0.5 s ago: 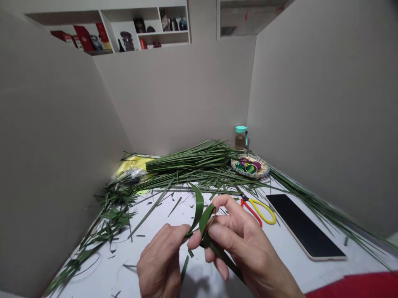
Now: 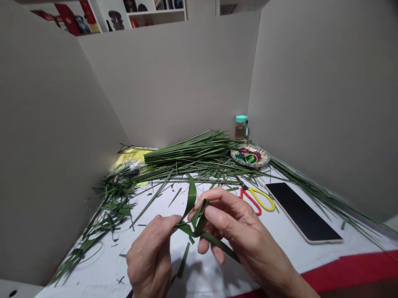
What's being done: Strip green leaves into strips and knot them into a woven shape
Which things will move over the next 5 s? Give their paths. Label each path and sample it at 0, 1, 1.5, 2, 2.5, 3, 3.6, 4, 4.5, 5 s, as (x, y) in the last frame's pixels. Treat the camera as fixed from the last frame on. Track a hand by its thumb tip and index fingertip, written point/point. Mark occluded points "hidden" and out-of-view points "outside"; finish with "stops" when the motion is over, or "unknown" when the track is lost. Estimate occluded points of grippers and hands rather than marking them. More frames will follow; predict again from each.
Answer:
green leaf being woven: (193, 224) (185, 228) (186, 226) (189, 225) (173, 236) (174, 232) (174, 232) (175, 236) stops
left hand: (171, 228)/(181, 220) (172, 234)/(177, 230) (180, 234)/(183, 231) (179, 234)/(187, 230) (174, 237)/(179, 232) (165, 240)/(172, 237) (165, 242)/(172, 237) (167, 243)/(175, 239) (167, 242)/(173, 242) (162, 243)/(160, 234)
right hand: (206, 206)/(198, 210) (198, 199)/(186, 204) (198, 201)/(190, 202) (199, 200)/(196, 190) (177, 230)/(174, 220) (182, 248)/(171, 246) (193, 248)/(182, 236) (195, 254)/(176, 262) (201, 249)/(181, 252) (198, 257)/(178, 252)

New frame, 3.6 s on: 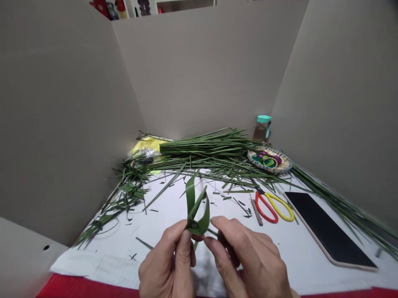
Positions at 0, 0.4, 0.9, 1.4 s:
left hand: (186, 229)/(194, 226) (188, 230)/(196, 229) (189, 230)/(192, 231) (183, 229)/(179, 221)
right hand: (216, 241)/(206, 227) (215, 247)/(196, 251) (226, 244)/(205, 242) (220, 251)/(201, 242)

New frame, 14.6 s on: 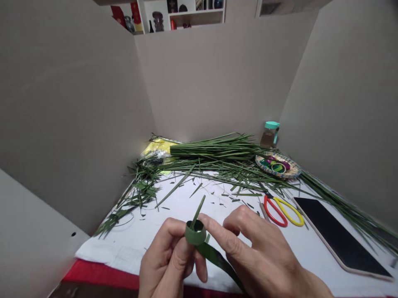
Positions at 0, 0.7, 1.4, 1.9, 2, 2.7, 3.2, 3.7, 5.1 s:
green leaf being woven: (197, 235) (194, 231) (205, 231) (201, 229) (203, 229) (214, 229) (208, 225) (212, 231) (222, 216)
right hand: (227, 243)/(204, 220) (251, 240)/(225, 228) (240, 251)/(219, 248) (222, 246)/(217, 271) (226, 248)/(219, 267) (230, 233)/(226, 242) (217, 233)/(223, 250) (217, 235)/(222, 253) (216, 197)/(213, 189)

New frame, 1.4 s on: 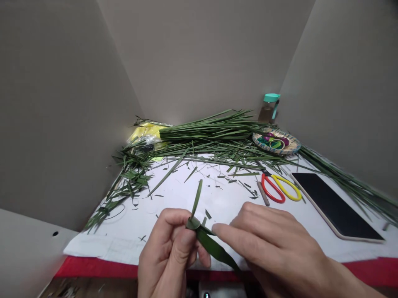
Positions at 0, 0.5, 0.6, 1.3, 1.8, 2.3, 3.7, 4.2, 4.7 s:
green leaf being woven: (195, 225) (190, 224) (193, 224) (207, 221) (199, 216) (205, 222) (215, 205) (219, 212) (215, 215)
left hand: (189, 224)/(189, 224) (197, 228)/(185, 217) (195, 225)/(184, 217) (203, 209)/(205, 214) (199, 211)/(201, 216) (200, 208)/(205, 216) (215, 194)/(215, 205) unknown
right hand: (237, 249)/(213, 243) (215, 246)/(211, 270) (221, 248)/(213, 264) (225, 223)/(221, 234) (210, 224)/(218, 243) (211, 226)/(217, 246) (208, 184)/(204, 174) (228, 189)/(211, 189) (222, 191)/(206, 191)

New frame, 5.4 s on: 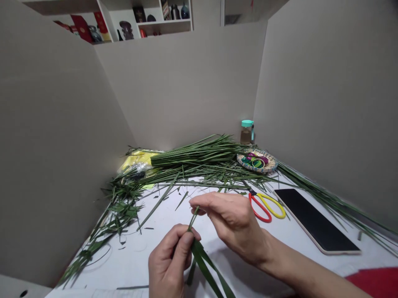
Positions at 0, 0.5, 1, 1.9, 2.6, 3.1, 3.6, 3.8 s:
green leaf being woven: (196, 245) (191, 242) (189, 233) (182, 225) (179, 224) (182, 225) stops
left hand: (190, 228)/(195, 241) (184, 226)/(189, 235) (181, 225)/(191, 223) (181, 227)/(188, 217) (183, 229)/(192, 220) (182, 231)/(185, 214) (178, 236)/(182, 223) (179, 235)/(185, 224)
right hand: (207, 209)/(190, 212) (207, 208)/(195, 200) (198, 253)/(197, 258) (189, 225)/(179, 239) (189, 231)/(186, 242) (189, 227)/(190, 243) (181, 232)/(188, 250) (186, 226)/(190, 248)

